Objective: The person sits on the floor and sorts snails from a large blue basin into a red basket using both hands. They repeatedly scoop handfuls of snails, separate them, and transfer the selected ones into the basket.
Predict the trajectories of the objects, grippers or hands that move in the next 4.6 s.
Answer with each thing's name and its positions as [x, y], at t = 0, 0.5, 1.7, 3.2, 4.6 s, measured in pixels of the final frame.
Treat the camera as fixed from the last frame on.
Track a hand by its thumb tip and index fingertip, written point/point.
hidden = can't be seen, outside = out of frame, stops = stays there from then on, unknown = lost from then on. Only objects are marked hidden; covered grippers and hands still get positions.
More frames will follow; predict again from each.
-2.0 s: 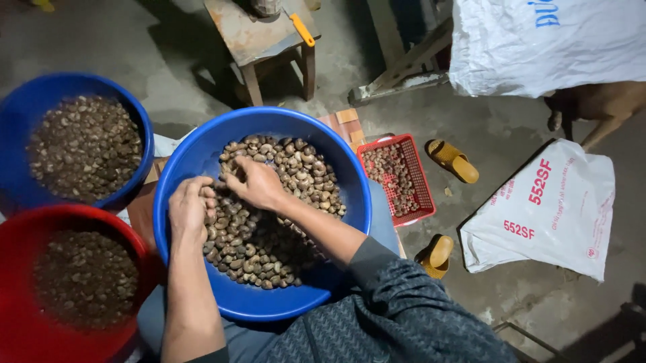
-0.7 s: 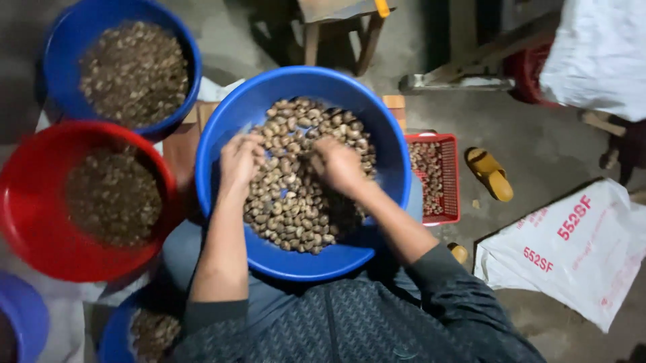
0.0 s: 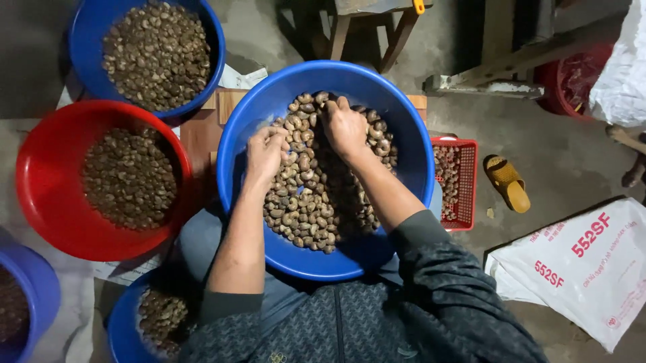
left hand: [280, 137]/[286, 133] [285, 136]/[289, 134] [317, 149]/[304, 142] [292, 144]/[287, 138] [295, 139]/[296, 135]
right hand: [323, 114]/[331, 111] [328, 137]/[327, 133] [337, 103]/[341, 100] [348, 147]/[348, 137] [342, 121]/[345, 116]

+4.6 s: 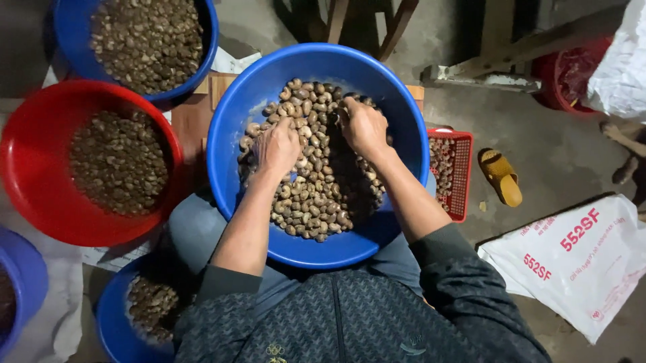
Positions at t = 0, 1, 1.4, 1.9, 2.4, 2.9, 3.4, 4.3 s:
handful of brown snails: hidden [355, 145] [349, 161] [348, 157] [323, 183] [448, 177] [441, 207] hidden
left hand: [294, 134]/[294, 130] [299, 100]/[285, 97] [295, 96]/[285, 106] [251, 109]/[271, 113] [327, 155]/[328, 154] [301, 184]/[299, 173] [286, 191]/[284, 181] [286, 180]/[277, 173]
right hand: [343, 115]/[345, 111] [365, 119]/[345, 126] [347, 137]/[342, 145] [349, 132]/[341, 145] [330, 143]/[307, 153] [467, 150]/[447, 153] [449, 193]/[448, 197] [465, 154]/[466, 141]

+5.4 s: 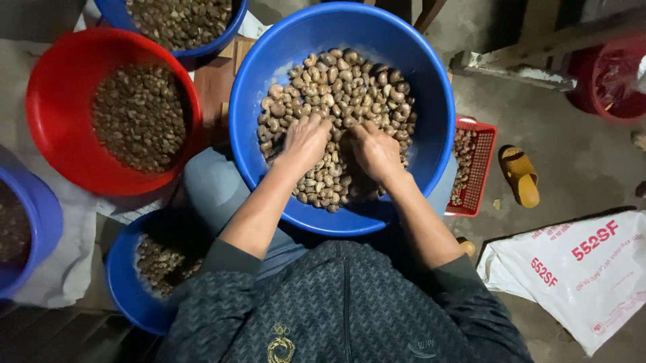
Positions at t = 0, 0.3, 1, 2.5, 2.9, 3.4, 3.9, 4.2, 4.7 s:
left hand: [320, 137]/[325, 131] [315, 127]/[317, 123] [302, 131]/[293, 117] [279, 106]/[286, 105] [278, 108]/[283, 104] [280, 109]/[285, 107] [291, 124]/[295, 124] [280, 119]/[293, 121] [283, 127]/[281, 120]
right hand: [353, 145]/[354, 133] [358, 136]/[361, 130] [339, 148]/[344, 134] [297, 145]/[306, 145] [322, 120]/[318, 130] [332, 118]/[333, 136] [319, 161]/[323, 154] [338, 169]/[337, 155] [362, 154]/[359, 139]

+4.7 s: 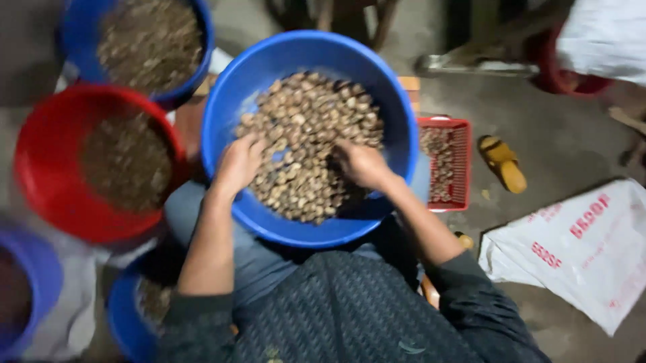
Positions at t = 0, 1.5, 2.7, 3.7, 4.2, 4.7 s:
left hand: [262, 148]/[261, 141] [265, 159]/[255, 153] [285, 165]/[277, 162] [289, 187]/[283, 186] [297, 154]/[294, 157] [300, 161]/[300, 158]
right hand: [343, 164]/[339, 150] [302, 182]/[302, 175] [305, 162]/[308, 178] [312, 192]/[314, 187] [351, 155]/[348, 160] [361, 148]/[362, 149]

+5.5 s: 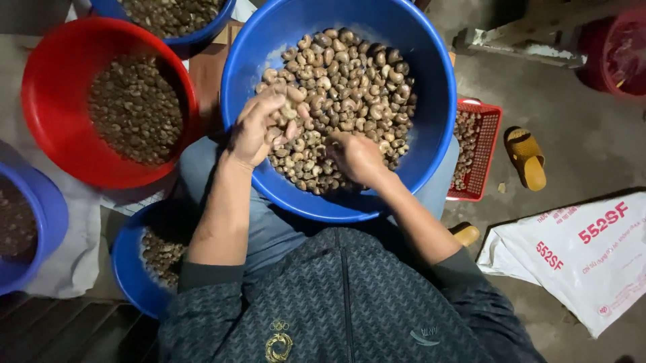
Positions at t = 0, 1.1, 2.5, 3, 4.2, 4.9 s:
handful of brown snails: [284, 115] hidden [298, 150] [315, 144] [455, 184] hidden
left hand: [284, 95]/[299, 96] [301, 149]/[291, 133] [309, 127]/[310, 123] [264, 114]/[268, 96] [285, 118]/[290, 116] [298, 147]/[299, 130]
right hand: [330, 154]/[330, 145] [340, 126]/[337, 126] [307, 121]/[287, 135] [323, 110]/[304, 120] [463, 171]/[460, 176] [502, 132]/[509, 119]

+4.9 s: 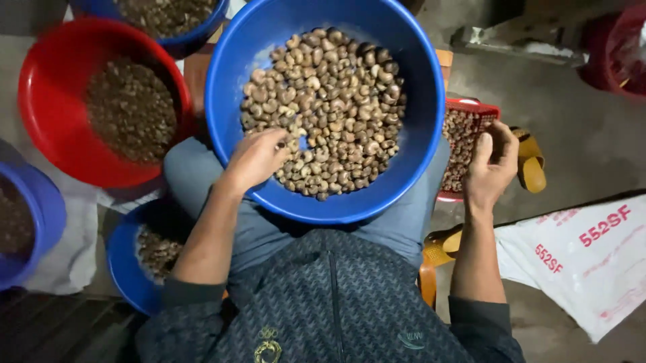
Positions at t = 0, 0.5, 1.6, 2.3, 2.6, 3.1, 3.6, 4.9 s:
left hand: [284, 151]/[286, 133] [305, 149]/[312, 141] [306, 132]/[314, 138] [304, 125]/[310, 126] [311, 133]/[314, 132] [306, 141]/[307, 140] [330, 162]/[336, 154] [301, 115]/[297, 111]
right hand: [488, 135]/[495, 122] [337, 159]/[340, 144] [327, 155]/[333, 139] [342, 161]/[346, 151] [340, 155]/[336, 147] [384, 147]/[385, 126] [364, 174]/[366, 159] [340, 164]/[345, 159]

